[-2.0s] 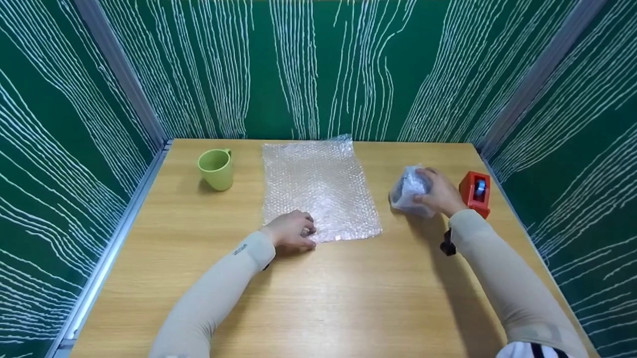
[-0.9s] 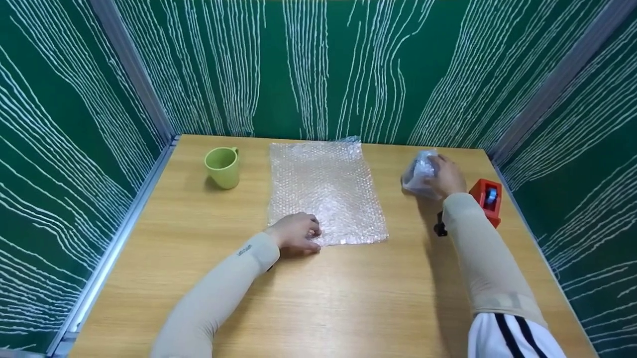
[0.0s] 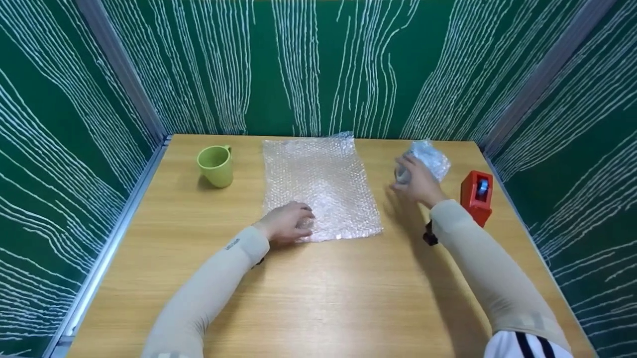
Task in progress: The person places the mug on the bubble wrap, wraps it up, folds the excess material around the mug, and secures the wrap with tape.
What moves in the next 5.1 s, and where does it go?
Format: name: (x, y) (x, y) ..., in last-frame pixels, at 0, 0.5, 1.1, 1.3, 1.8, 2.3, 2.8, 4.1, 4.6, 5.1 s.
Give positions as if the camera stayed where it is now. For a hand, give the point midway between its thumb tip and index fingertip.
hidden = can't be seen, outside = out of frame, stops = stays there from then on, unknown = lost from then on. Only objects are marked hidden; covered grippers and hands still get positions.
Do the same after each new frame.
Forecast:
bubble wrap sheet: (320, 188) (319, 189) (318, 190) (319, 192) (325, 205) (329, 218) stops
left hand: (325, 224) (306, 213) (301, 218) (301, 221) (305, 237) (307, 253) (306, 237) (251, 178) (232, 167) (228, 163)
right hand: (405, 170) (380, 198) (372, 225) (373, 226) (376, 228) (372, 231) stops

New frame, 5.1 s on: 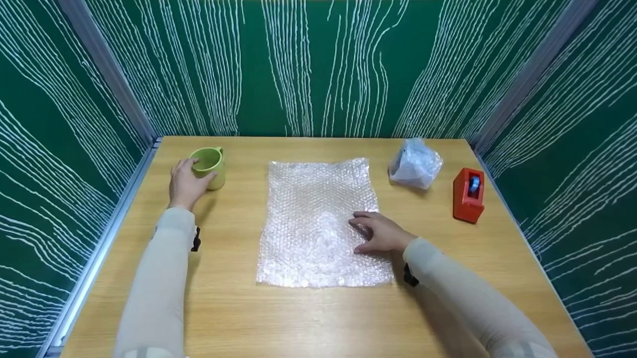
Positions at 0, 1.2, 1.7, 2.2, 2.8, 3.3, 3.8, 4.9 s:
green mug: (208, 168) (210, 180) (209, 180) (208, 179) (212, 180) (241, 177) (271, 182) (317, 197)
left hand: (220, 165) (226, 183) (219, 172) (218, 173) (226, 173) (255, 171) (285, 178) (328, 192)

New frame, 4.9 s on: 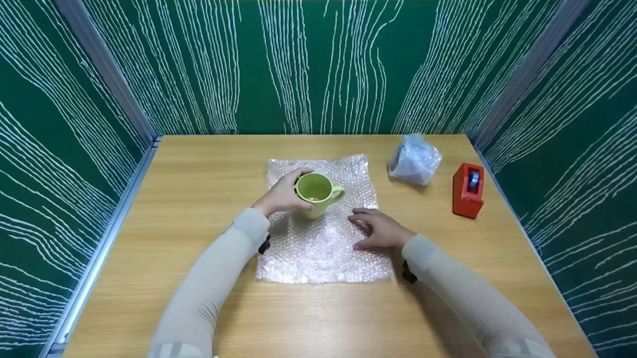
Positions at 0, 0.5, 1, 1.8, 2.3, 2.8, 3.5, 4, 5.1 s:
bubble wrap sheet: (322, 219) (322, 219) (322, 219) (322, 219) (322, 219) (322, 225) (321, 224) (322, 225) (320, 231)
green mug: (316, 194) (323, 201) stops
left hand: (326, 189) (335, 195) (338, 196) (318, 192) (285, 181) (281, 180) (288, 171) (298, 168) (320, 186)
right hand: (365, 230) (364, 230) (365, 231) (365, 230) (368, 217) (350, 199) (342, 197) (342, 197) (349, 171)

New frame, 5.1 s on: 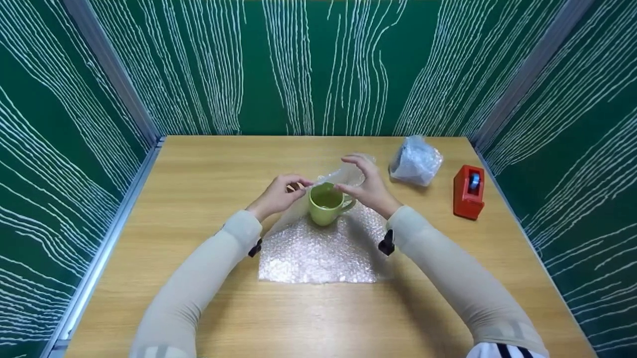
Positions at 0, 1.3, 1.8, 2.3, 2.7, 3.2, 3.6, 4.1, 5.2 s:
left hand: (322, 187) (336, 186) stops
right hand: (351, 171) (348, 205) (360, 203) (374, 230) (386, 247) (395, 255) (388, 243) (382, 218) (363, 181)

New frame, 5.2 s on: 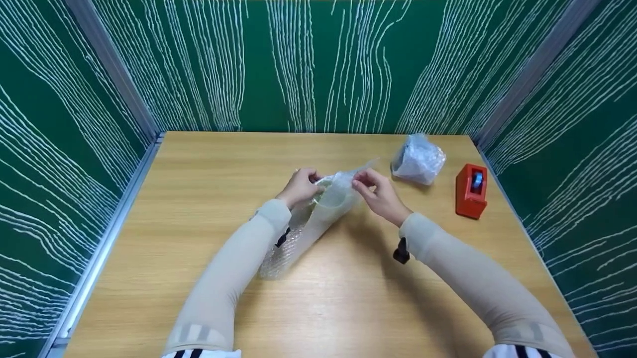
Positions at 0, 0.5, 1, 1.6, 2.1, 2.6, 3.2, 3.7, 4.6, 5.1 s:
right hand: (366, 180) (355, 174) (350, 180) (339, 205) (343, 210) (349, 213) (355, 207) (355, 191) (354, 183) (352, 184)

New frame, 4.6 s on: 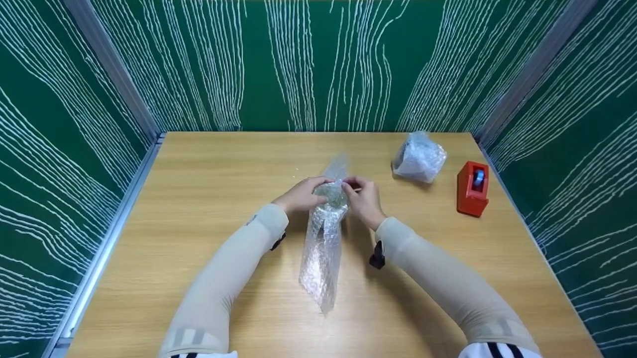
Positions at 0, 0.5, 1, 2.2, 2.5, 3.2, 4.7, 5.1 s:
right hand: (355, 182) (353, 183) (352, 185) (370, 183) (371, 180) (369, 171) (361, 181) (354, 187)

